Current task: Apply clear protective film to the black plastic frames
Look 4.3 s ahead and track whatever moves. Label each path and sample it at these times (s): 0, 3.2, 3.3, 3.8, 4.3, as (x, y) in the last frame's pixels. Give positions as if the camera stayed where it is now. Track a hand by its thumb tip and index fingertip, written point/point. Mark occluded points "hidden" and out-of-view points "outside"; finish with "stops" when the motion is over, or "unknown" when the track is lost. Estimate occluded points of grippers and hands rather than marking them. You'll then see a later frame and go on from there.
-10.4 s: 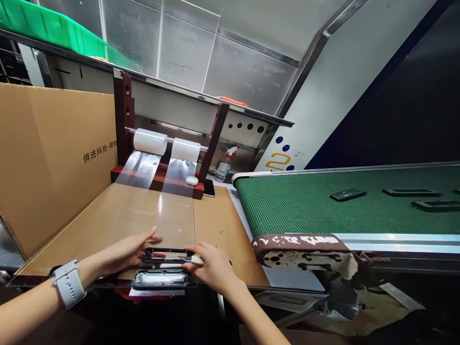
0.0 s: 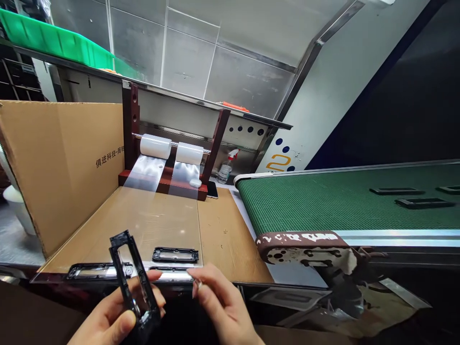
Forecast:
white craft knife: (197, 285) (198, 321) (200, 303) (146, 250) (142, 252)
black plastic frame: hidden (146, 339) (152, 308) (119, 245) (115, 250)
right hand: (200, 290)/(184, 276) outside (168, 337)/(169, 313) (138, 256)/(135, 237) (134, 258)/(132, 241)

